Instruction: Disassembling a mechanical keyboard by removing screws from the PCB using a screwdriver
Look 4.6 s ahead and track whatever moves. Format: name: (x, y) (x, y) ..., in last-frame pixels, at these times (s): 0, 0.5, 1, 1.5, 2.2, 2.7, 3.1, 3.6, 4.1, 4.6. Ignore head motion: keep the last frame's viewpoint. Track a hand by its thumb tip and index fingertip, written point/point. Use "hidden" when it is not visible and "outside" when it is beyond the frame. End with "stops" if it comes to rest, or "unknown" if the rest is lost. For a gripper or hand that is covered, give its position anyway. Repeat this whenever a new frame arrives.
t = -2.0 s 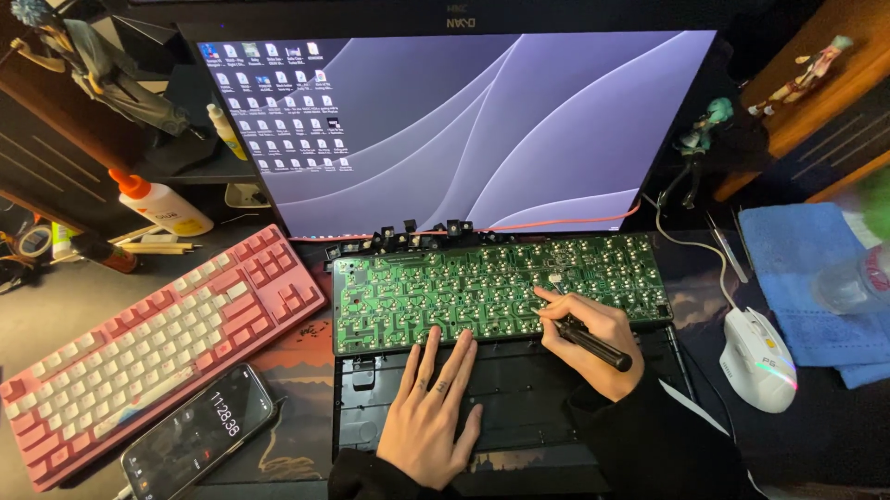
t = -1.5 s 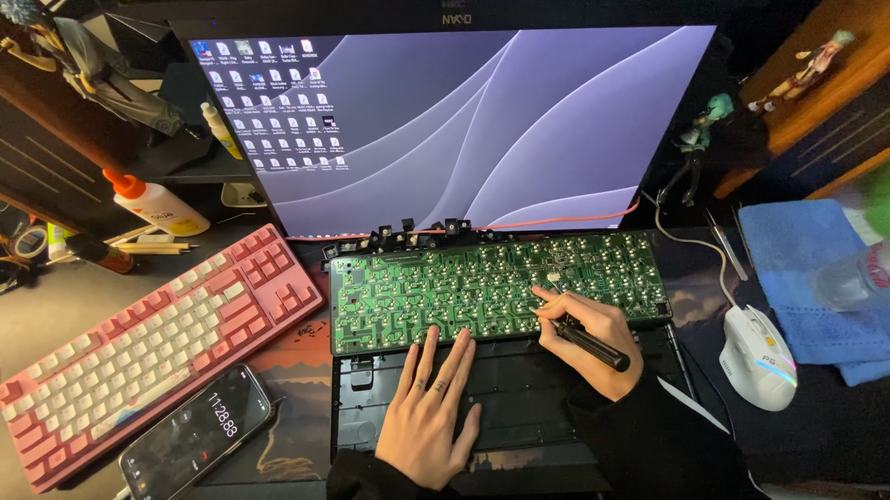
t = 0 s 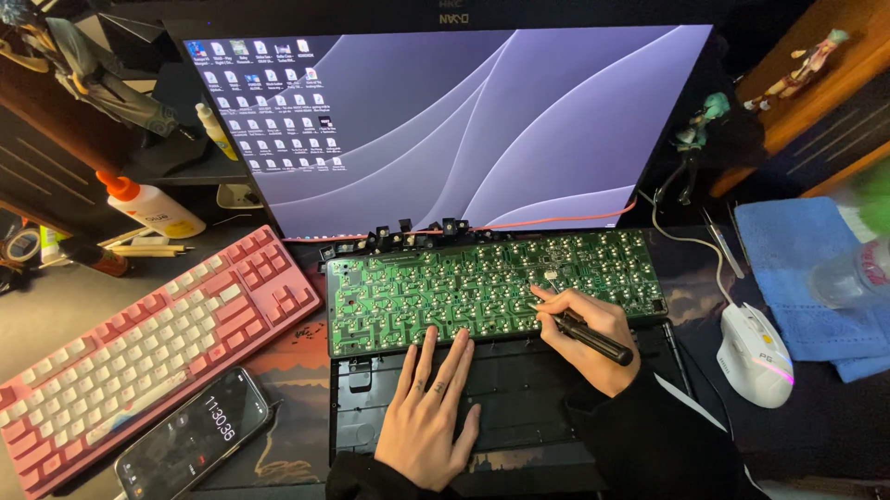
black-handled screwdriver: (584, 335) (581, 337) (582, 332) (584, 333) (588, 330) (587, 328) (584, 326) (584, 327) (574, 352) (586, 362)
right hand: (543, 314)/(550, 326) (540, 318)/(549, 330) (541, 317)/(549, 328) (539, 318)/(544, 324) (545, 314)/(550, 323) (542, 313)/(546, 323) (540, 315)/(538, 317) (543, 315)/(547, 324) (548, 323)/(531, 294) (550, 320)/(539, 308)

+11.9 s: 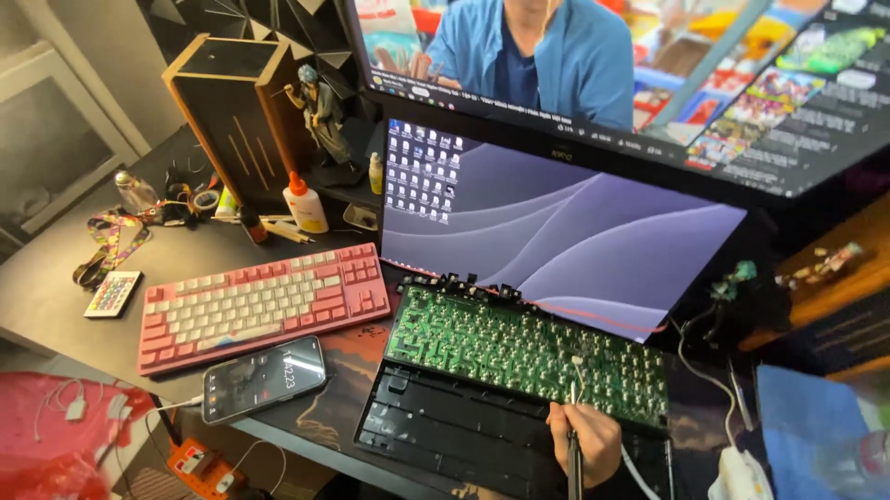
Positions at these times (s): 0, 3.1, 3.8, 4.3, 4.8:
black-handled screwdriver: (574, 451) (585, 441) (571, 461) (578, 453) (669, 427)
right hand: (554, 408)/(553, 420) (568, 422)/(562, 427) (550, 416)/(544, 419) (563, 399)/(571, 388) (634, 376)/(648, 371)

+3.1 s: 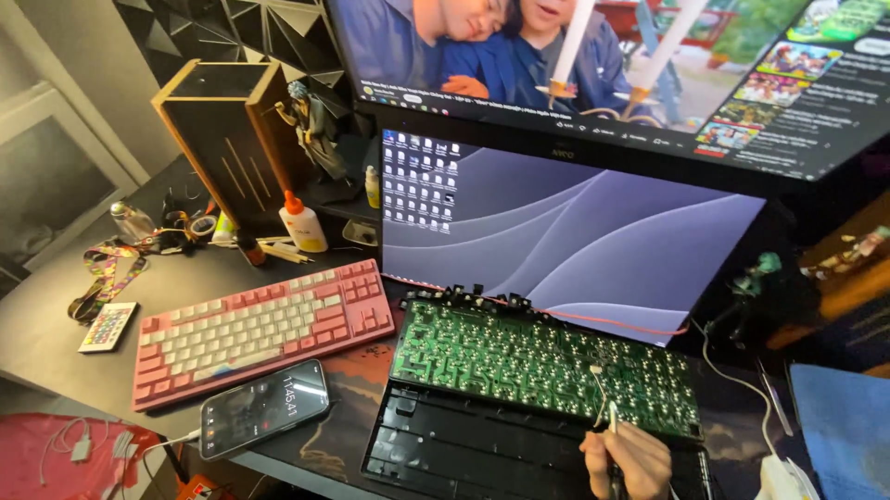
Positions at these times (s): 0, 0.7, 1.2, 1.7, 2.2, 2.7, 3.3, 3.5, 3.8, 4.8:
black-handled screwdriver: (615, 465) (600, 488) (607, 478) (705, 444) (651, 482) (642, 411) (661, 413) (649, 404) (626, 389) (631, 387)
right hand: (594, 445)/(587, 450) (574, 439)/(567, 442) (585, 418)/(593, 405) (661, 389)/(676, 383) (614, 436)/(617, 421) (599, 392)/(593, 385) (630, 379)/(610, 417) (617, 376)/(601, 410) (601, 366)/(599, 403) (600, 375)/(617, 377)

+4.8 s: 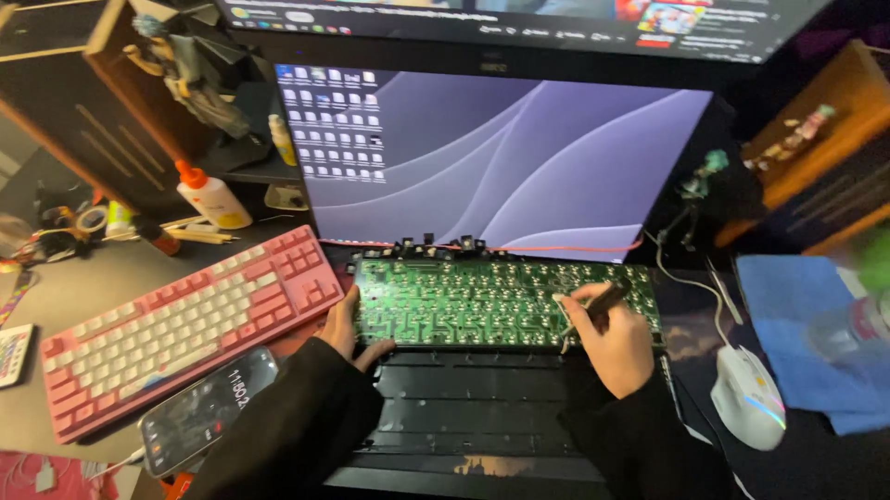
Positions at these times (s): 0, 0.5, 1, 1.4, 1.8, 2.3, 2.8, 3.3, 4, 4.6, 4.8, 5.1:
black-handled screwdriver: (595, 308) (592, 310) (593, 310) (599, 304) (593, 306) (593, 319) (590, 308) (699, 309) (667, 338) stops
left hand: (393, 345)/(353, 286) (390, 343)/(352, 285) (391, 342)/(353, 285) (392, 341)/(355, 288) (391, 343)/(354, 287) (391, 343)/(351, 286) (393, 340)/(355, 287) (396, 339)/(357, 294) (390, 347)/(372, 312) (371, 339)/(371, 323) (367, 341)/(370, 321) (367, 346)/(371, 322)
right hand: (564, 302)/(581, 301) (572, 309)/(583, 302) (570, 312)/(586, 302) (591, 304)/(601, 271) (605, 306)/(604, 268) (579, 307)/(596, 288) (605, 304)/(616, 279) (676, 286)/(702, 293) (712, 388)/(740, 358) (727, 402)/(737, 368) stops

